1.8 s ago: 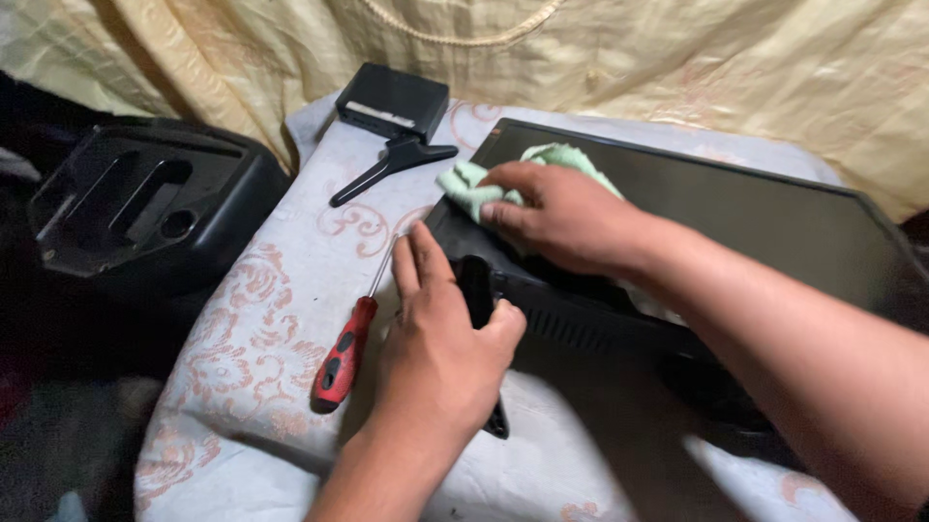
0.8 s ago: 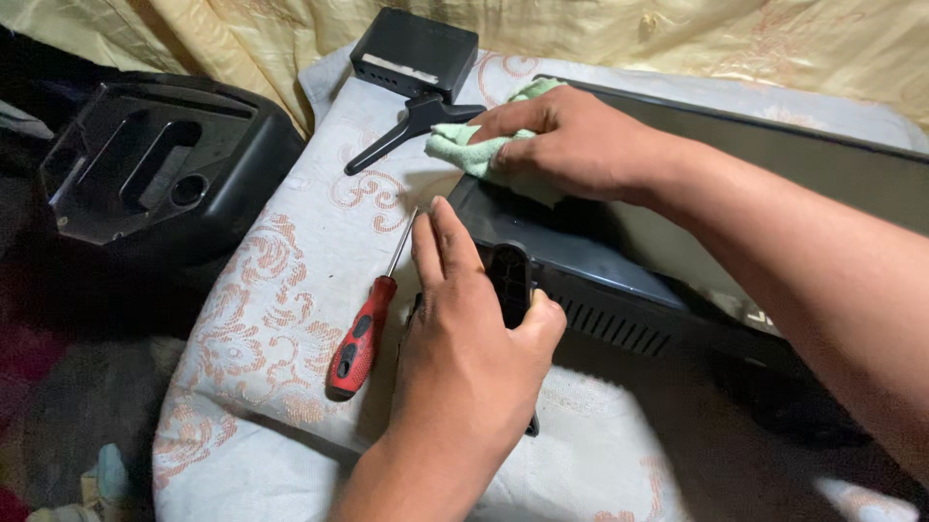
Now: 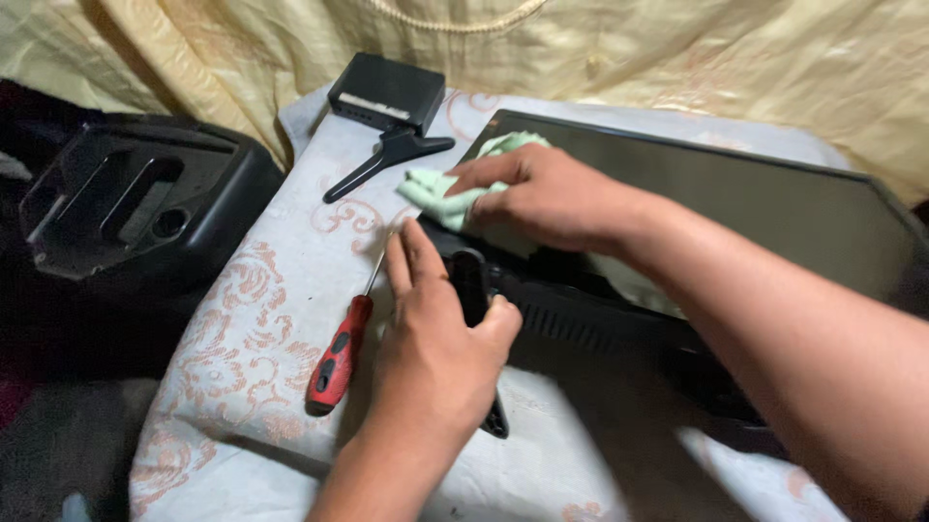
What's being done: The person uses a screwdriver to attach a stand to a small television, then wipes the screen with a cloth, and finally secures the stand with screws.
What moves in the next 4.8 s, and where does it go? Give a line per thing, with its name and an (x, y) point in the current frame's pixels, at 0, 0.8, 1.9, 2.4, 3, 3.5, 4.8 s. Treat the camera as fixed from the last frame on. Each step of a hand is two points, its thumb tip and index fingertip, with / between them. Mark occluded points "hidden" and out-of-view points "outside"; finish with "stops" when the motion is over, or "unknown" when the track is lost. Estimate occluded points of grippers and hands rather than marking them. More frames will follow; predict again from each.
light green cloth: (467, 180) (708, 257) (844, 244) (849, 248) (815, 257) (771, 208) (763, 227)
right hand: (474, 214)/(445, 192) (677, 286)/(654, 242) (768, 247)/(786, 206) (753, 251)/(787, 210) (724, 279)/(733, 230) (697, 217)/(709, 181) (701, 242)/(702, 214)

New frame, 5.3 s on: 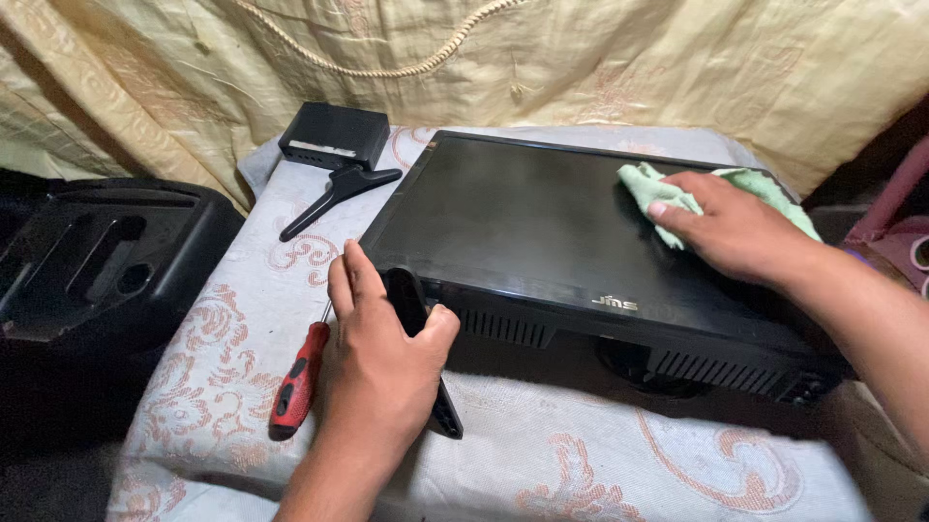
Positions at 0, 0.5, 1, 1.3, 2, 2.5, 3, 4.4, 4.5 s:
light green cloth: (704, 199) (727, 229) (716, 196) (644, 204) (552, 187) (511, 203) (510, 183) (619, 233) (619, 230)
right hand: (653, 208)/(662, 184) (677, 239)/(690, 213) (661, 201)/(674, 180) (586, 218)/(602, 187) (488, 206)/(505, 178) (449, 238)/(459, 207) (450, 204)/(469, 174) (555, 257)/(572, 222) (559, 250)/(572, 215)

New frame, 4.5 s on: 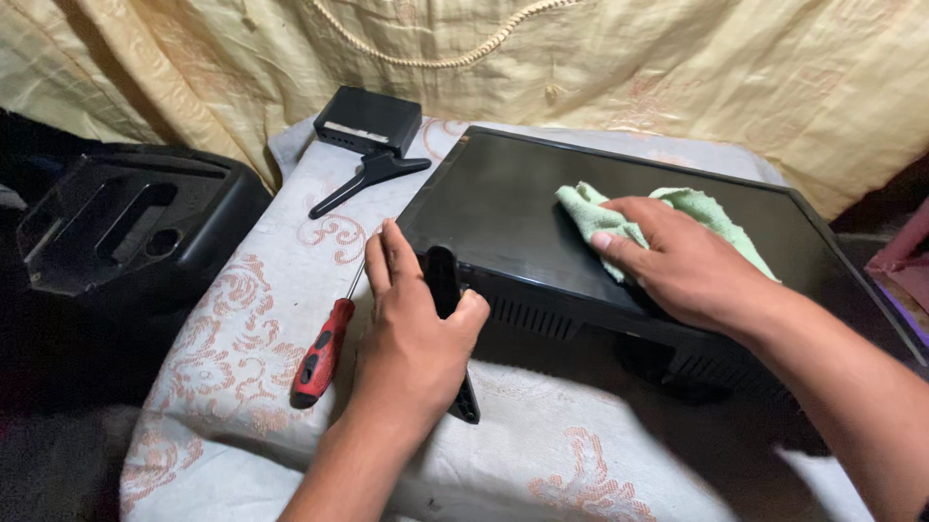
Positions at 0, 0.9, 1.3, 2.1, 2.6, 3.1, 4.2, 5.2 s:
light green cloth: (653, 223) (628, 201) (578, 172) (481, 175) (573, 154) (654, 177) (721, 216) (524, 178)
left hand: (473, 294)/(378, 219) (475, 287)/(382, 219) (477, 286)/(382, 217) (475, 287)/(381, 219) (473, 287)/(379, 220) (474, 291)/(381, 219) (472, 292)/(379, 221) (490, 216)/(382, 136)
right hand: (595, 238)/(606, 208) (566, 219)/(578, 190) (520, 185)/(537, 160) (443, 211)/(440, 193) (539, 167)/(551, 145) (606, 184)/(617, 164) (665, 224)/(671, 200) (563, 55)/(522, 98)

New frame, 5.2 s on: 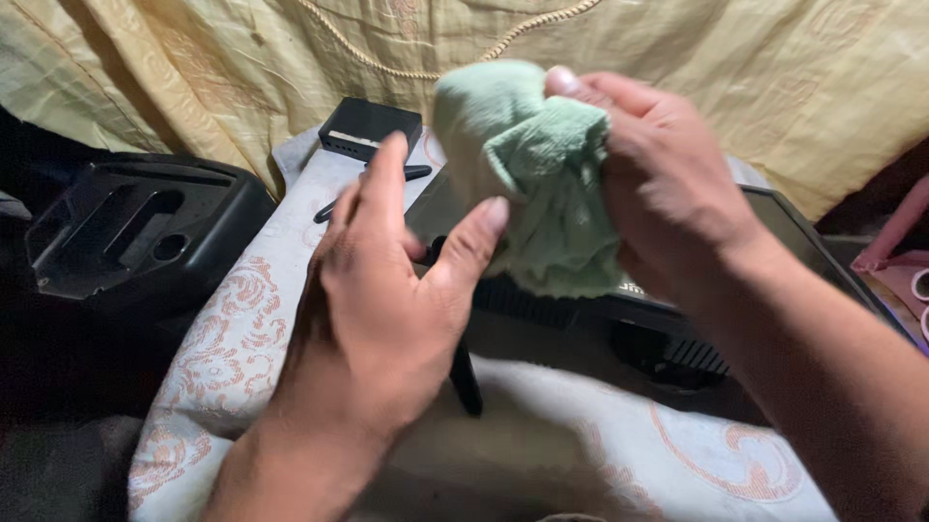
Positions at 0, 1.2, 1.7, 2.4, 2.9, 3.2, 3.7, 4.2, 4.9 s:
light green cloth: (534, 177) (295, 281) (289, 308) (305, 293) stops
small black television: (624, 244) (624, 244) (624, 244) (624, 244) (626, 243) (629, 240) (648, 234) (657, 221) (646, 223)
left hand: (498, 217)/(397, 143) (245, 229)/(246, 259) (289, 276)/(259, 277) (320, 238)/(274, 241) (500, 244)/(457, 277) (481, 239)/(452, 253) (480, 211)/(467, 210) (481, 169)/(472, 173) (436, 160)/(425, 165)
right hand: (567, 73)/(528, 111) (463, 220)/(452, 268) (661, 152)/(625, 187) (890, 224)/(880, 242) (857, 291)/(829, 309) (853, 299)/(828, 309) (870, 323)/(849, 336) (854, 323)/(833, 329) (859, 350)/(795, 333)

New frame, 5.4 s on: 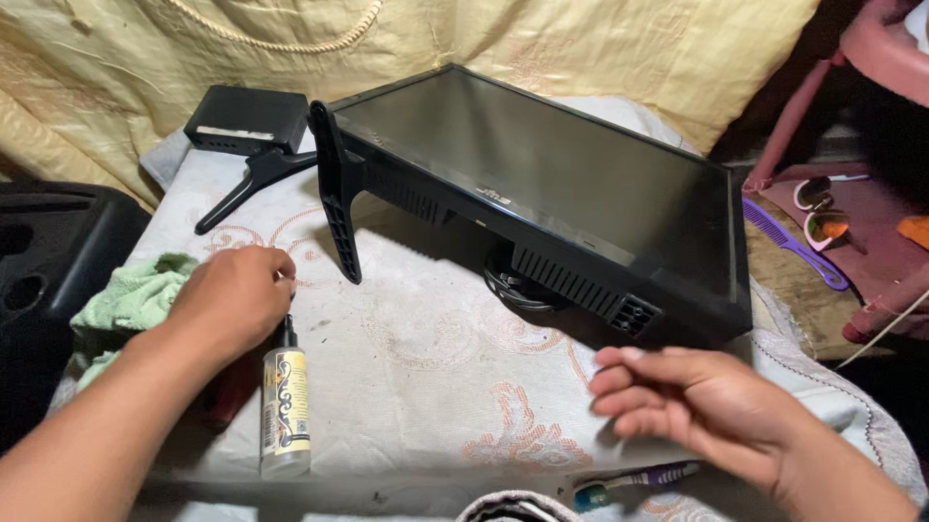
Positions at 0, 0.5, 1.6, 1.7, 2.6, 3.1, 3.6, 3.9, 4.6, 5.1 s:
black plastic stand leg: (264, 173) (264, 173) (264, 173) (264, 173) (256, 178) (257, 119) (504, 273) (527, 324) (515, 363) (517, 325)
small black screw: hidden hidden (441, 272) (443, 275) (466, 297) (479, 309) (478, 290) (477, 278) hidden hidden
left hand: (286, 285)/(286, 280) (285, 287)/(286, 287) (380, 227)/(387, 268) (331, 214)/(340, 241) (220, 207)/(215, 204) (218, 170)/(226, 194) (470, 333)/(479, 343) (446, 286)/(451, 296) (460, 311)/(443, 318) (440, 260)/(441, 274)
right hand: (637, 350)/(606, 367) (534, 390)/(519, 412) (435, 261)/(428, 269) (437, 275)/(433, 285) (463, 321)/(454, 330) (479, 271)/(459, 304) (503, 226)/(475, 248) (513, 255)/(478, 275) (490, 292)/(448, 308) (542, 233)/(476, 263)

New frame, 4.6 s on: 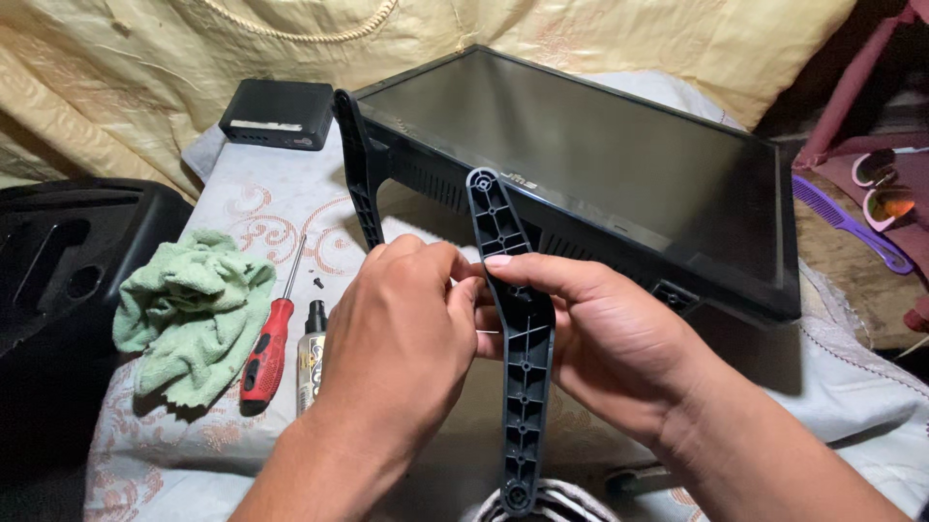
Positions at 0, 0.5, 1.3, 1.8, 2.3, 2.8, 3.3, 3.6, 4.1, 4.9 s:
black plastic stand leg: (524, 326) (526, 291) (504, 276) (500, 288) (501, 301) (516, 295) (514, 303) (511, 304) (521, 302) (545, 309)
left hand: (472, 280)/(456, 288) (449, 226)/(452, 242) (491, 238)/(488, 239) (484, 251)/(463, 256) (487, 258)/(502, 277) (503, 270)/(512, 271) (498, 271)/(509, 290) (495, 274)/(503, 295) (513, 275)/(539, 277) (529, 288)/(552, 301)
right hand: (500, 260)/(461, 276) (552, 199)/(487, 232) (539, 209)/(502, 212) (529, 222)/(488, 231) (530, 245)/(501, 259) (539, 249)/(509, 259) (527, 261)/(500, 265) (520, 272)/(497, 266) (686, 261)/(652, 334) (752, 241)/(675, 217)

